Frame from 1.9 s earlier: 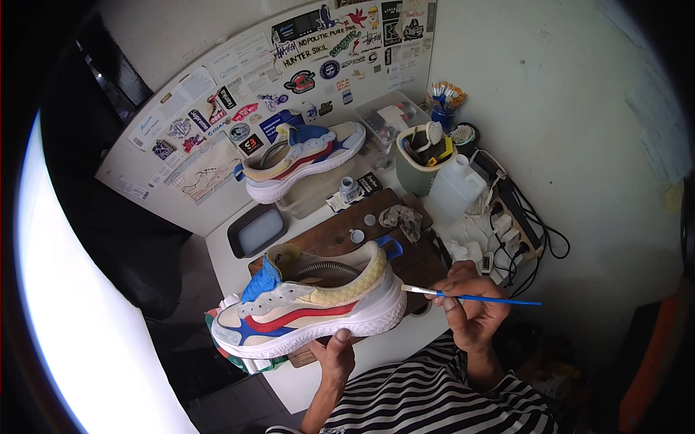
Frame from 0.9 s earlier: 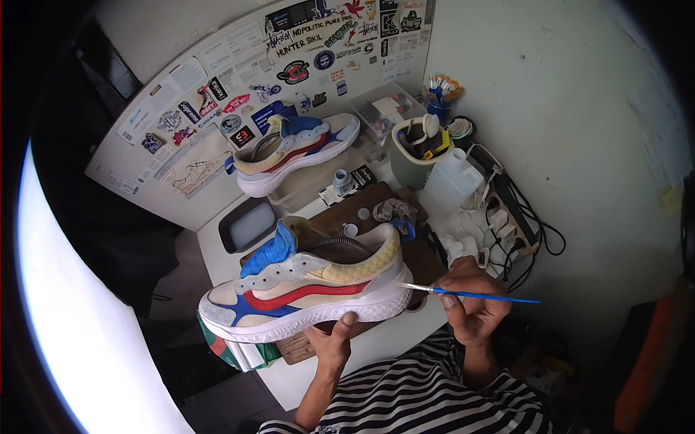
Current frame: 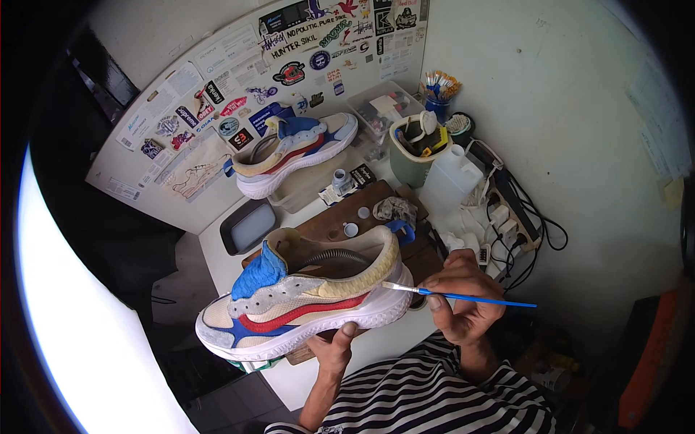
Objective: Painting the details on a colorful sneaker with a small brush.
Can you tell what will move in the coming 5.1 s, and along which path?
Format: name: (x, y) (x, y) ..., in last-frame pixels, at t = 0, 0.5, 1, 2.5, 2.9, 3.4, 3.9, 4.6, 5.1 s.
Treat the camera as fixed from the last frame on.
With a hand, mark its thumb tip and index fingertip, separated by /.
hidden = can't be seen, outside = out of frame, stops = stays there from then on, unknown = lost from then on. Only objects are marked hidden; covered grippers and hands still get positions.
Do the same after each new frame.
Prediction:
colorful sneaker with red stripe: (306, 298) (306, 297) (306, 293) (306, 283) (294, 280) (295, 277) (300, 281) (289, 312) (291, 311)
small blue-handled paintbrush: (460, 296) (464, 291) (464, 283) (490, 264) (520, 265) (514, 264) (506, 295) (394, 227) (382, 224)
left hand: (346, 325)/(321, 298) (343, 323)/(322, 298) (340, 320)/(312, 295) (347, 314)/(333, 290) (270, 323)/(297, 277) (271, 308)/(302, 279) (285, 319)/(304, 275) (277, 345)/(291, 309) (273, 344)/(286, 308)
right hand: (431, 297)/(439, 284) (434, 288)/(442, 279) (435, 280)/(440, 272) (476, 264)/(476, 253) (504, 264)/(502, 252) (498, 266)/(494, 254) (484, 288)/(488, 277) (377, 233)/(376, 227) (364, 230)/(366, 225)

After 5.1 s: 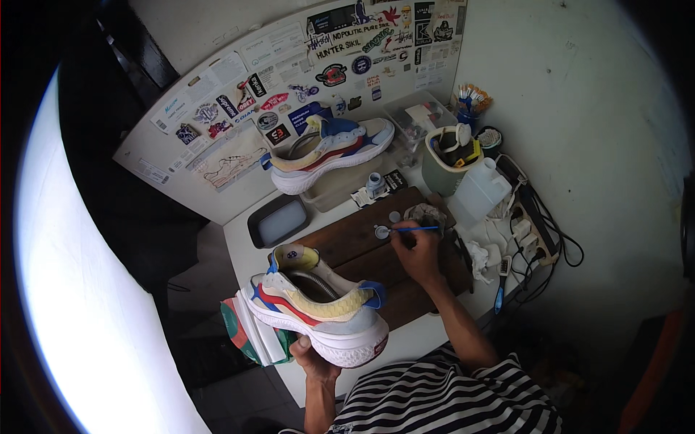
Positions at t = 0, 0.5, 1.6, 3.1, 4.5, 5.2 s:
colorful sneaker with red stripe: (317, 307) (317, 308) (322, 293) (338, 284) (332, 285) (349, 284)
small blue-handled paintbrush: (412, 229) (410, 231) (423, 236) (484, 294) (458, 323) (466, 323)
left hand: (297, 338)/(311, 304) (295, 338)/(311, 304) (296, 324)/(325, 292) (312, 314)/(344, 283) (323, 320)/(342, 286) (326, 313)/(352, 282)
right hand: (394, 234)/(396, 228) (394, 234)/(396, 230) (406, 238)/(407, 233) (462, 295)/(468, 284) (428, 317)/(433, 310) (438, 316)/(450, 305)

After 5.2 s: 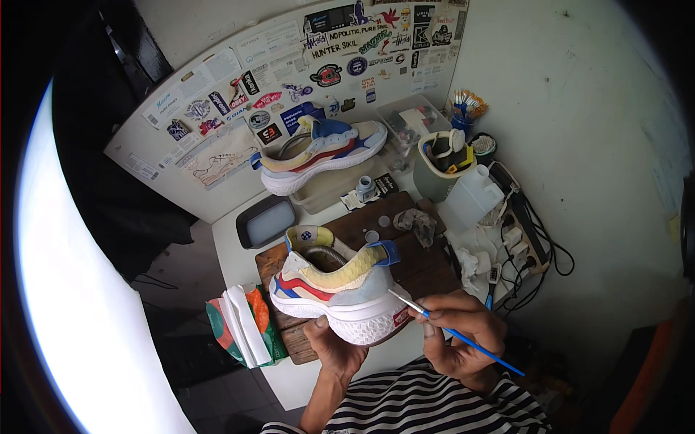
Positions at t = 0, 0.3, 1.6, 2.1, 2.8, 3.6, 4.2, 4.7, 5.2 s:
colorful sneaker with red stripe: (337, 288) (330, 283) stops
small blue-handled paintbrush: (455, 332) (447, 330) (467, 288) (466, 287) (469, 289) (472, 295) (462, 303) (470, 308) (455, 336)
right hand: (427, 324)/(439, 313) (417, 321)/(426, 309) (440, 293)/(444, 279) (436, 293)/(438, 281) (438, 293)/(441, 281) (437, 298)/(442, 285) (426, 303)/(431, 291) (436, 299)/(442, 291) (423, 317)/(423, 312)

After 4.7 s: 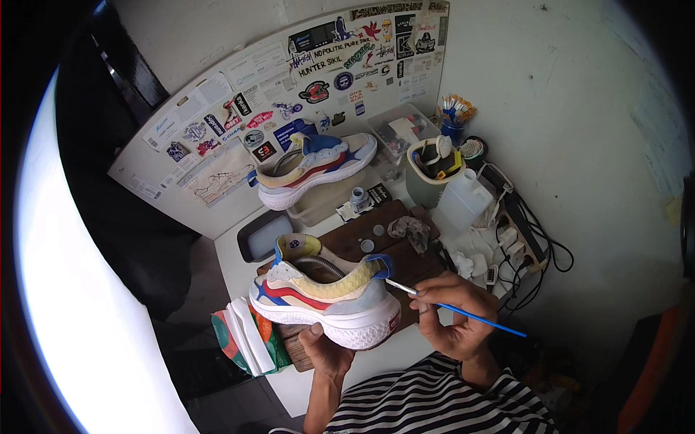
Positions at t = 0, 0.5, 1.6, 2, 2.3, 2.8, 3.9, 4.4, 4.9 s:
small blue-handled paintbrush: (455, 309) (441, 337) (438, 333) (436, 327) (438, 325) (439, 322) (429, 343) (438, 329) (444, 331)
right hand: (421, 303)/(426, 294) (410, 320)/(408, 315) (408, 321)/(407, 312) (406, 312)/(403, 311) (406, 317)/(407, 313) (405, 312)/(408, 306) (400, 329)/(398, 323) (407, 315)/(408, 311) (412, 316)/(414, 313)

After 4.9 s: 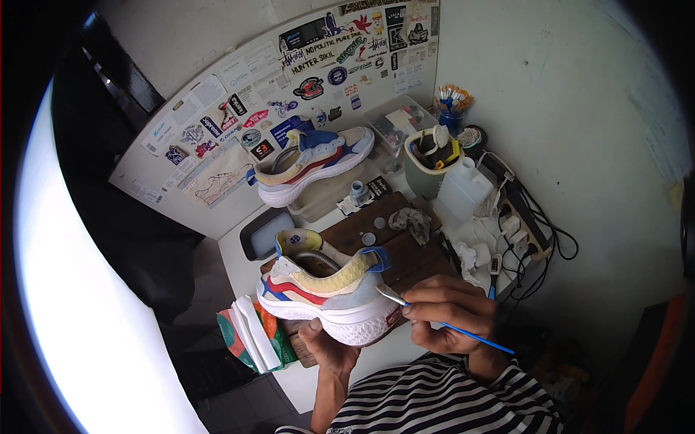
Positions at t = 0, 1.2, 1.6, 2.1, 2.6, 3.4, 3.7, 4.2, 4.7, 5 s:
colorful sneaker with red stripe: (325, 289) (327, 292) (326, 290) (327, 288) (325, 289) (323, 290) (321, 289) (311, 292) (327, 296) (371, 287)
small blue-handled paintbrush: (444, 323) (450, 326) (452, 329) (463, 307) (466, 298) (458, 297) (461, 296) (463, 271) (507, 266) (548, 256)
left hand: (308, 321)/(329, 287) (305, 323)/(328, 289) (308, 323)/(332, 288) (314, 320)/(332, 286) (320, 324)/(331, 288) (321, 323)/(332, 289) (328, 322)/(334, 291) (346, 317)/(324, 294) (383, 313)/(374, 307) (389, 341)/(381, 294)
right hand: (412, 309)/(413, 305) (418, 315)/(419, 309) (417, 316)/(418, 312) (432, 299)/(431, 297) (428, 303)/(429, 296) (422, 301)/(422, 299) (425, 305)/(425, 297) (432, 276)/(433, 269) (486, 266)/(488, 258) (535, 257)/(540, 249)

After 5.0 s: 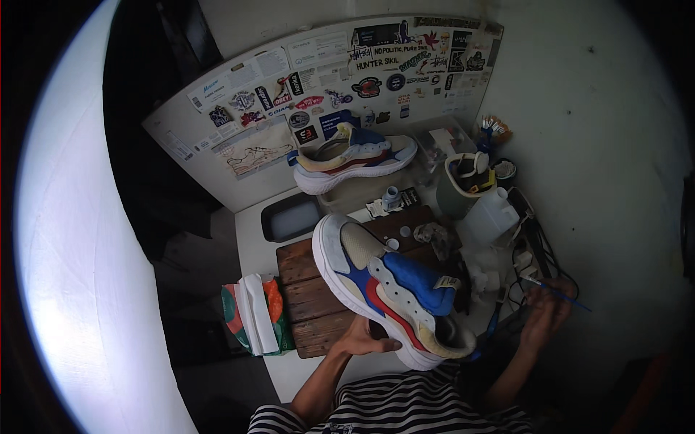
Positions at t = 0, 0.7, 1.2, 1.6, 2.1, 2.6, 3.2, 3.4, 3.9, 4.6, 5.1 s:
colorful sneaker with red stripe: (389, 291) (371, 287) (385, 299) (326, 312) (329, 304) (341, 297) (337, 298) (344, 298) (374, 290) (390, 296) (391, 293)
small blue-handled paintbrush: (557, 293) (537, 296) (531, 294) (460, 257) (428, 256) (424, 257) (421, 257) (437, 256) (501, 295) (504, 312) (503, 314)
left hand: (395, 346)/(396, 300) (326, 328)/(364, 280) (332, 342)/(372, 293) (315, 339)/(334, 309) (297, 316)/(318, 301) (314, 315)/(325, 285) (306, 315)/(325, 291) (308, 310)/(330, 291) (335, 319)/(350, 276) (359, 327)/(360, 253) (366, 328)/(365, 247)
right hand: (545, 292)/(551, 286) (523, 295)/(527, 291) (517, 295)/(521, 284) (446, 257)/(447, 252) (410, 253)/(411, 250) (407, 256)/(409, 251) (406, 256)/(408, 252) (418, 256)/(421, 252) (484, 296)/(495, 287) (482, 313)/(495, 305) (481, 315)/(495, 305)

